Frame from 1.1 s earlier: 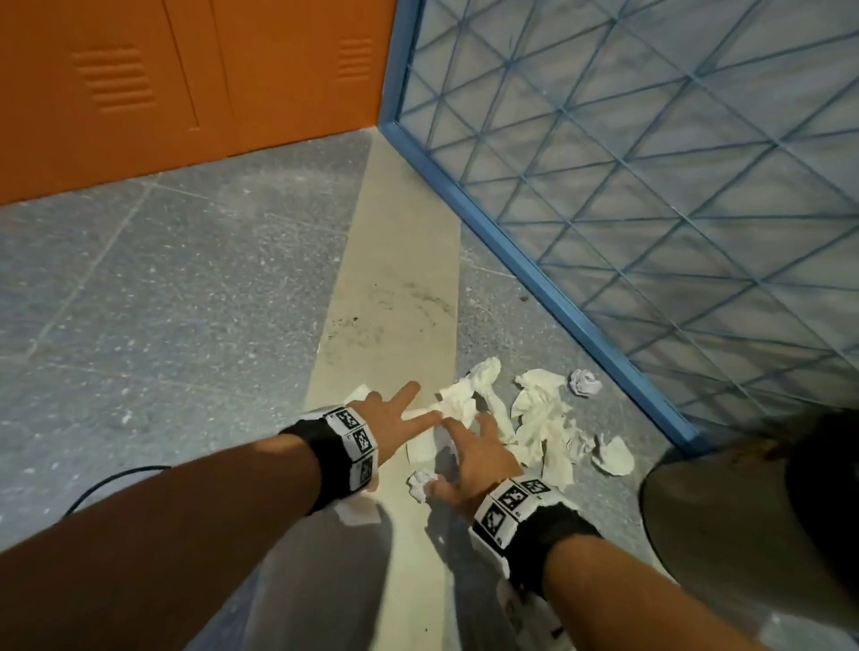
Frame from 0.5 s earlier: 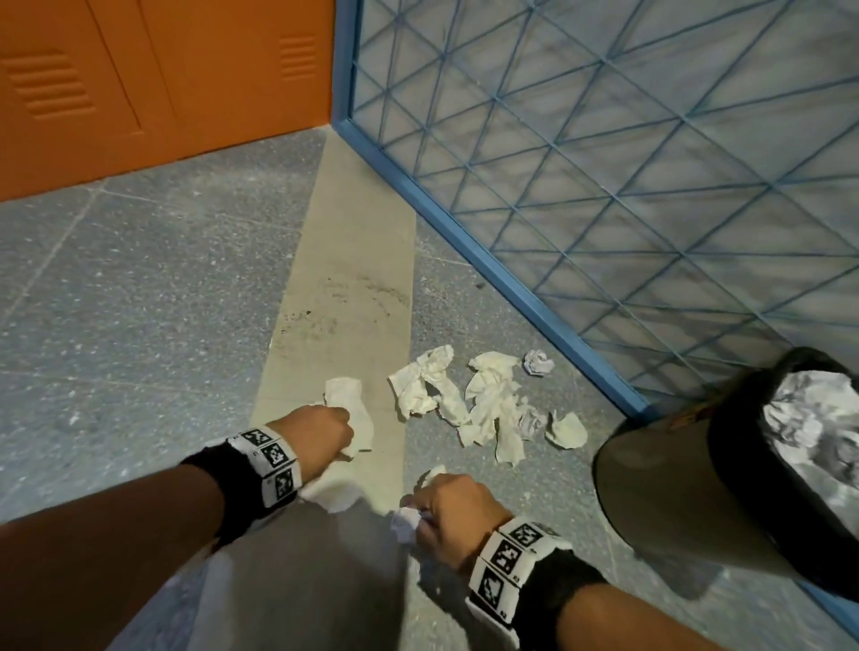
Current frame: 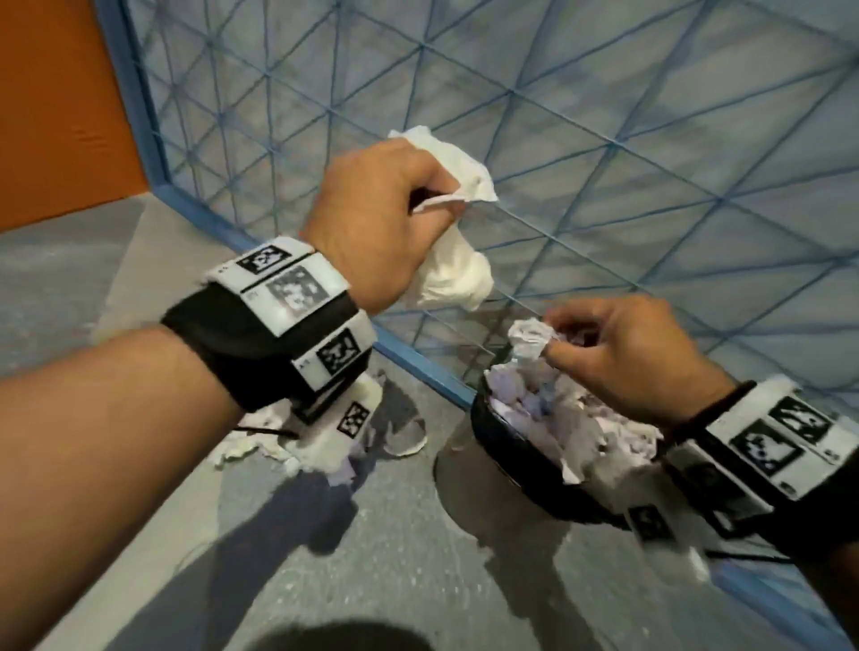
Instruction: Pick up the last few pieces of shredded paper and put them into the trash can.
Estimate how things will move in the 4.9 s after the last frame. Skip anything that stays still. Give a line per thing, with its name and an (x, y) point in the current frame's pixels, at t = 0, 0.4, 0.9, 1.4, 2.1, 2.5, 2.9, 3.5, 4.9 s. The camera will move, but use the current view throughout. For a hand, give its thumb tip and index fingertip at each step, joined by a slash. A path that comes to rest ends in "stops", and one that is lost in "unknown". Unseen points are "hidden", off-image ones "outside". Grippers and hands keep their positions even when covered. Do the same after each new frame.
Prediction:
white paper sheet piece: (450, 228) (560, 380) (594, 400) (573, 382) (573, 382) (573, 382) hidden hidden hidden
crumpled white paper piece: (255, 438) (255, 438) (255, 438) (255, 438) (269, 465) (339, 314) (605, 381) (595, 391) hidden
long torn white paper strip: (323, 447) (323, 447) (323, 447) (323, 447) (301, 492) (347, 403) (612, 436) (613, 437) hidden
torn white paper piece: (322, 397) (322, 397) (322, 397) (322, 397) (322, 397) (322, 397) (322, 397) hidden (309, 472)
small white paper wad: (405, 436) (405, 436) (405, 436) (405, 436) (405, 436) hidden hidden hidden (372, 492)
left hand: (462, 197)/(452, 195) (563, 406)/(550, 390) (598, 378)/(578, 371) (312, 376)/(309, 354) (247, 477)/(253, 472) (328, 340)/(328, 332) (572, 400)/(576, 391) (604, 363)/(615, 358) (321, 445)/(335, 435)
right hand: (535, 346)/(534, 341) (604, 417)/(630, 419) (643, 396)/(626, 370) (370, 403)/(362, 380) (333, 488)/(336, 485) (390, 421)/(391, 418) (617, 401)/(615, 395) (651, 408)/(621, 345) (379, 489)/(383, 492)

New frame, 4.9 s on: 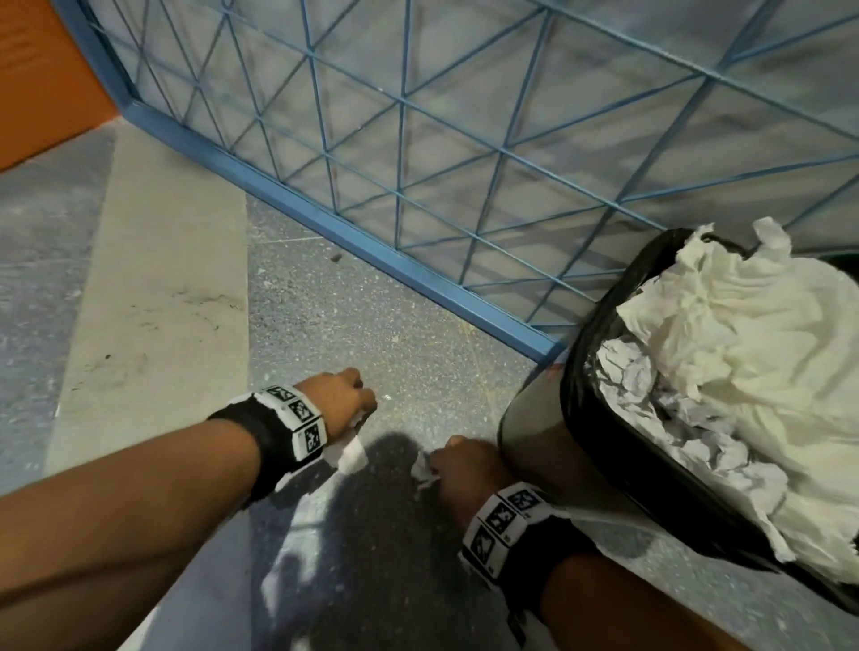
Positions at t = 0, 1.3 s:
torn white paper piece: (346, 452) (717, 325)
small white paper wad: (424, 468) (757, 337)
left hand: (358, 420)/(373, 404) (737, 400)/(679, 361)
right hand: (432, 469)/(438, 468) (772, 371)/(762, 401)

